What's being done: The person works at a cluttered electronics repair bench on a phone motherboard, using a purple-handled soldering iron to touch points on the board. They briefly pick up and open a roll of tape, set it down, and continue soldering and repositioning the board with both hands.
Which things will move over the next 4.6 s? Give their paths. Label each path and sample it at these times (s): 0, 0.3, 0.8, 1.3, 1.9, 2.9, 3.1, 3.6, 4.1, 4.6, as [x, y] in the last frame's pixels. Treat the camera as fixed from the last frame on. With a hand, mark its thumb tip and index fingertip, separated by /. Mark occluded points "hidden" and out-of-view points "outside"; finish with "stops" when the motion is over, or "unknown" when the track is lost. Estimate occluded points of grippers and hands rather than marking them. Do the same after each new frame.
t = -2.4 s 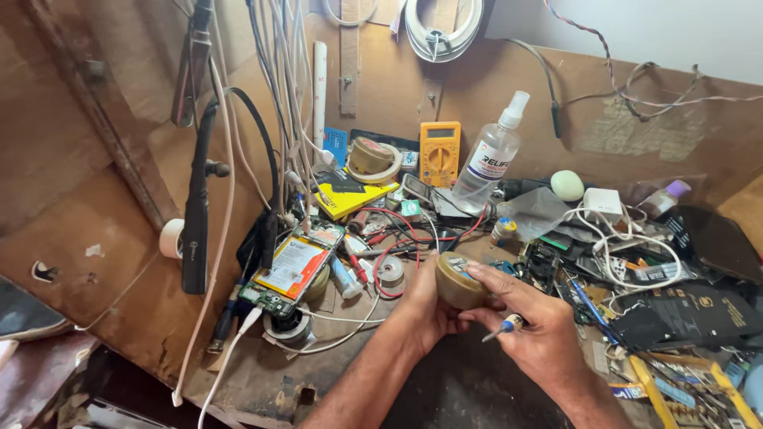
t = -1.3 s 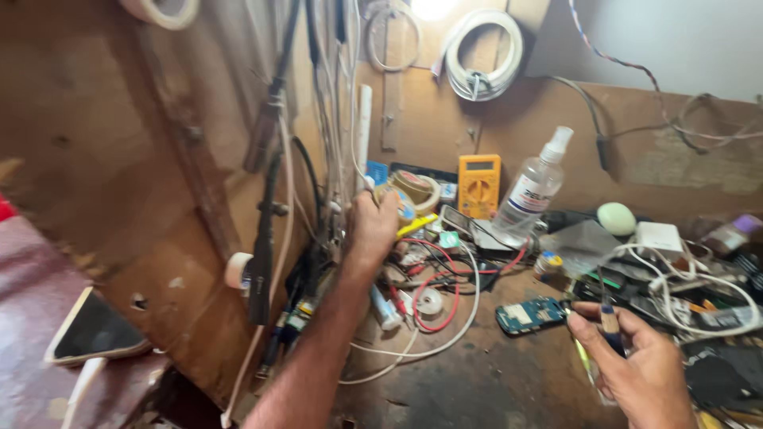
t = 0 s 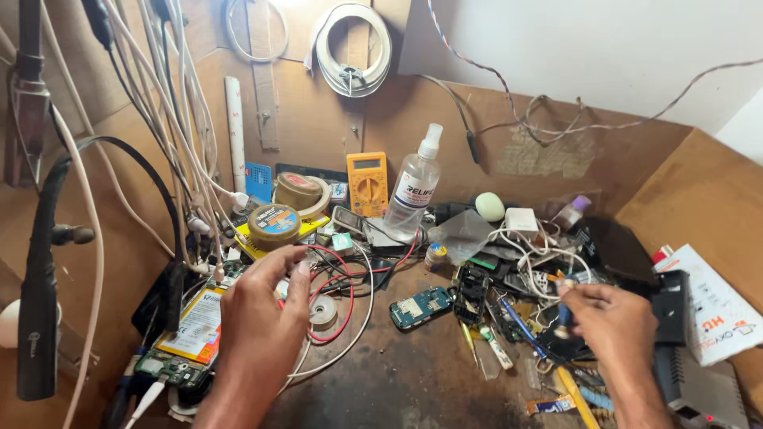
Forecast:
blue-handled screwdriver: [565, 305] [544, 292] [542, 286] [548, 282] stops
left hand: [306, 266]/[301, 250] [344, 309]/[349, 287] [365, 338]/[371, 316] [370, 343]/[362, 311] [373, 367]/[377, 309] [386, 309]/[364, 275] stops
right hand: [566, 288]/[574, 290] [544, 275]/[553, 284] [545, 268]/[552, 279] [558, 260]/[567, 273] [466, 308]/[469, 304] [411, 317]/[404, 296] [407, 317]/[400, 297] [407, 317]/[404, 303] stops

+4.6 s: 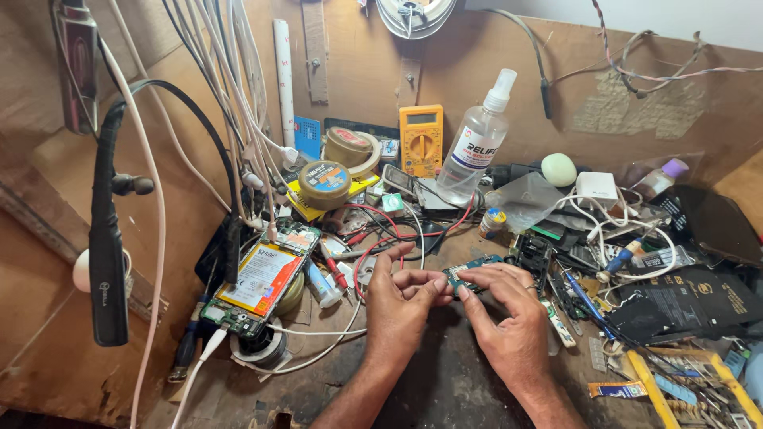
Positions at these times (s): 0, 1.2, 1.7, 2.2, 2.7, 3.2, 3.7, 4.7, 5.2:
left hand: [438, 278]/[413, 247] [434, 275]/[411, 250] [437, 276]/[414, 251] [445, 280]/[425, 252] [447, 286]/[427, 252] [451, 292]/[431, 258] [445, 285]/[419, 257] stops
right hand: [463, 293]/[463, 278] [466, 290]/[468, 281] [463, 286]/[463, 279] [460, 284]/[462, 286] [464, 284]/[469, 285] [463, 285]/[470, 287] [466, 286]/[474, 286] [462, 292]/[468, 291] [479, 290]/[486, 290]

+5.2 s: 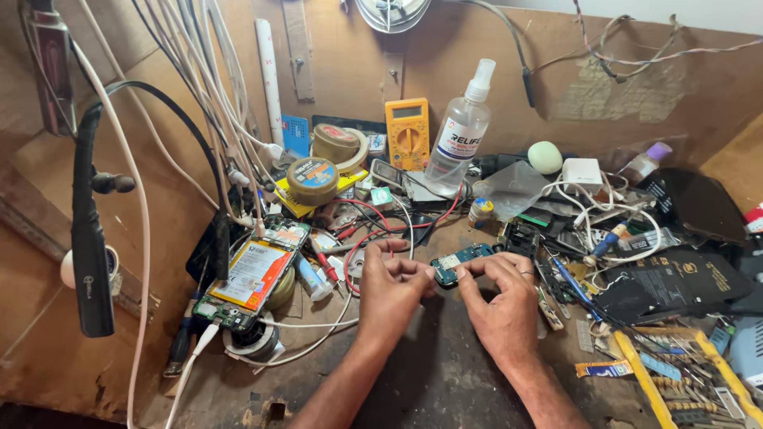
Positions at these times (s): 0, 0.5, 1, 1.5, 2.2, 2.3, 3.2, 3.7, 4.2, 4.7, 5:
purple-handled soldering iron: hidden hidden hidden hidden outside outside [669, 342] [535, 265] [521, 275] [520, 278] [515, 280]
left hand: [428, 268]/[402, 244] [428, 258]/[406, 232] [426, 258]/[400, 234] [423, 262]/[401, 234] [421, 264]/[398, 238] [422, 263]/[400, 237] [423, 256]/[394, 233] [425, 255]/[397, 233] [424, 255]/[396, 232] [423, 255]/[401, 225] [425, 254]/[400, 227]
right hand: [461, 273]/[467, 273] [476, 265]/[480, 264] [475, 266]/[481, 265] [605, 280]/[605, 268] outside outside [719, 296]/[730, 263] [512, 252]/[509, 242] [490, 267]/[489, 256] [490, 270]/[490, 259] [485, 272]/[483, 263]

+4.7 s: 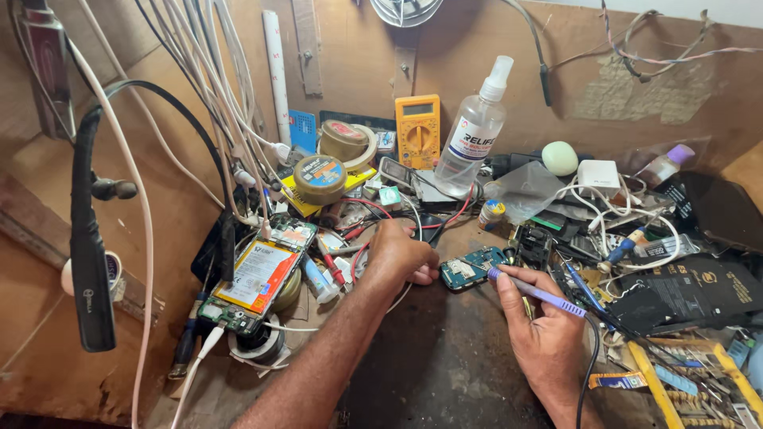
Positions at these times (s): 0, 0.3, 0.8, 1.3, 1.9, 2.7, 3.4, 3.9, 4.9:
purple-handled soldering iron: [533, 292] [528, 295] [520, 296] stops
right hand: [501, 283]/[502, 270] [497, 285]/[495, 275] [492, 289]/[492, 273] stops

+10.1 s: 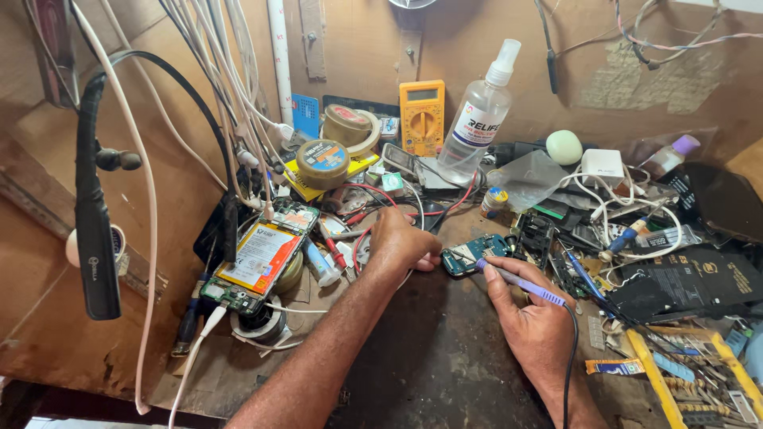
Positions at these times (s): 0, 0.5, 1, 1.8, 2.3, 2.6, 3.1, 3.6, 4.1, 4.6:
left hand: [436, 248]/[408, 222] [436, 247]/[407, 221] [437, 249]/[408, 222] [435, 249]/[408, 225] [428, 253]/[404, 222] [429, 246]/[418, 215] [436, 248]/[428, 215] [435, 246]/[425, 215] [434, 244]/[422, 216] [432, 242]/[419, 216]

